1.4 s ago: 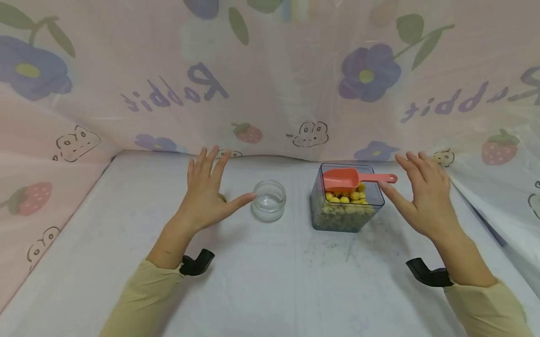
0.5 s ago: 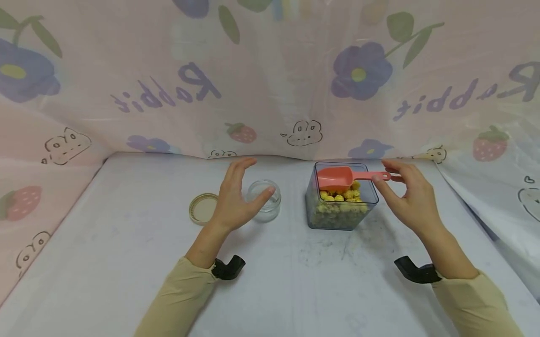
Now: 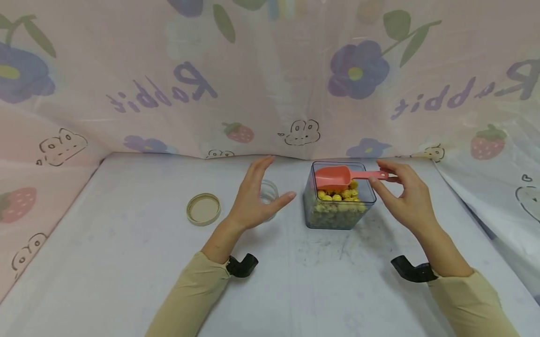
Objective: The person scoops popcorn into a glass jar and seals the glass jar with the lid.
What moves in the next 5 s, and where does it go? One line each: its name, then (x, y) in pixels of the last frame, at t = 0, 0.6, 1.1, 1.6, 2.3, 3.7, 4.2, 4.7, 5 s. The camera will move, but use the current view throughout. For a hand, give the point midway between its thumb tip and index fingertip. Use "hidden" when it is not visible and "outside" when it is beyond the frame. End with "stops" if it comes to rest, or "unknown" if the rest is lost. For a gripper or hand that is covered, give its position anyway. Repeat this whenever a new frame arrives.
pink plastic scoop: (342, 176) (342, 176) (342, 176) (343, 178) (353, 179) (361, 176) (351, 182) stops
left hand: (286, 175) (310, 179) (324, 182) stops
right hand: (378, 172) (377, 173) (377, 175) (376, 178) (388, 178) (391, 167) (375, 173) (378, 182) (382, 185)

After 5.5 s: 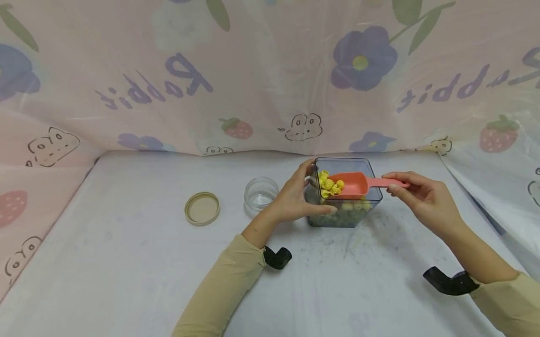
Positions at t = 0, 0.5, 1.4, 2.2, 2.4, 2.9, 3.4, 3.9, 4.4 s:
pink plastic scoop: (359, 183) (356, 184) (356, 184) (361, 183) (362, 183) (363, 182) (363, 180) (358, 174) (346, 169)
scoopful of yellow popcorn: hidden hidden hidden (337, 187) (340, 186) (343, 182) (351, 181) (346, 176) (334, 172)
left hand: (329, 183) (329, 183) (329, 183) (328, 182) (329, 182) (328, 182) (328, 181) (302, 178) (277, 182)
right hand: (392, 185) (389, 186) (388, 185) (392, 184) (393, 185) (397, 186) (397, 184) (393, 178) (382, 173)

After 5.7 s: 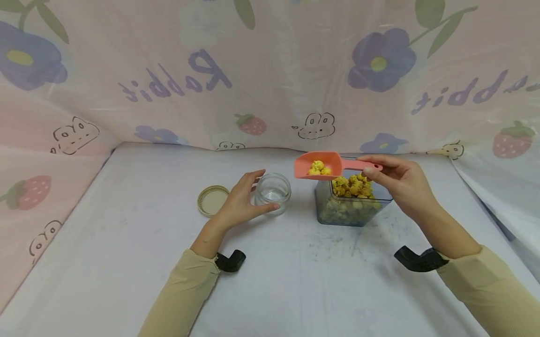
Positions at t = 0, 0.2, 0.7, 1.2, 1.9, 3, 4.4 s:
pink plastic scoop: (330, 166) (327, 166) (318, 167) (312, 169) (306, 174) (304, 173) (336, 153)
scoopful of yellow popcorn: (319, 168) (316, 169) (307, 171) (302, 173) (292, 179) (280, 186) (276, 193)
left hand: (273, 189) (273, 190) (273, 192) (272, 191) (272, 191) (273, 191) (279, 178)
right hand: (366, 167) (362, 166) (350, 165) (343, 165) (335, 167) (334, 167) (370, 154)

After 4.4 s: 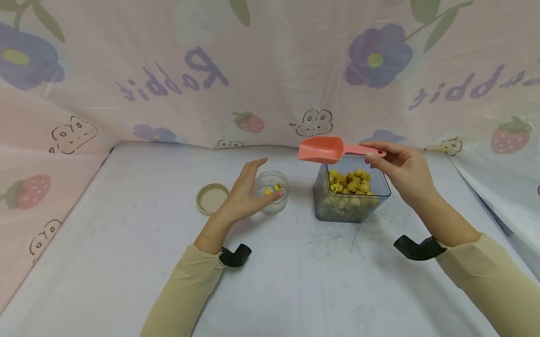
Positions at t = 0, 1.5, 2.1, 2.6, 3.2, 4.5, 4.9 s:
pink plastic scoop: (332, 150) (377, 156) (380, 160) (380, 162) (378, 163) (367, 179) (365, 180)
left hand: (276, 176) (320, 173) (333, 175) stops
right hand: (366, 151) (414, 160) (418, 162) (417, 162) (413, 160) (400, 172) (395, 175)

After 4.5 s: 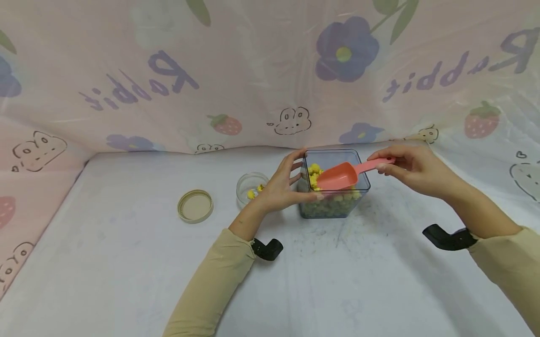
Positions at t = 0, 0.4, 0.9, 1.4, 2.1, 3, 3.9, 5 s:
scoopful of yellow popcorn: hidden hidden hidden hidden (319, 184) (319, 175) (332, 168) (335, 166)
right hand: (378, 165) (373, 168) (373, 169) (370, 171) (366, 173) (371, 171) (376, 171) (380, 169)

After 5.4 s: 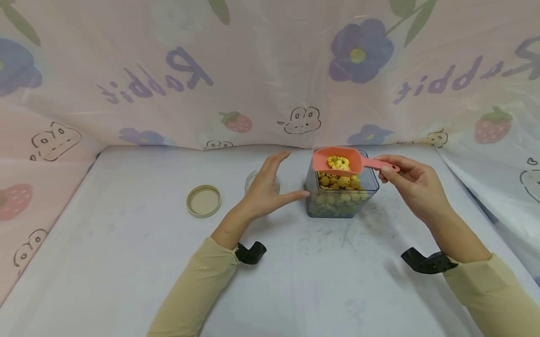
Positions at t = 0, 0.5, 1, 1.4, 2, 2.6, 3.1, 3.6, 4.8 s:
pink plastic scoop: (350, 162) (333, 157) (321, 157) (314, 158) (301, 160) (291, 163) stops
scoopful of yellow popcorn: (338, 164) (322, 160) (310, 160) (304, 162) (292, 164) (284, 167) (278, 171) (265, 178) (263, 190)
left hand: (300, 172) (281, 173) (268, 176) (264, 180) (261, 186) stops
right hand: (383, 166) (367, 160) (354, 157) (347, 157) (331, 156) (321, 156) (315, 159) stops

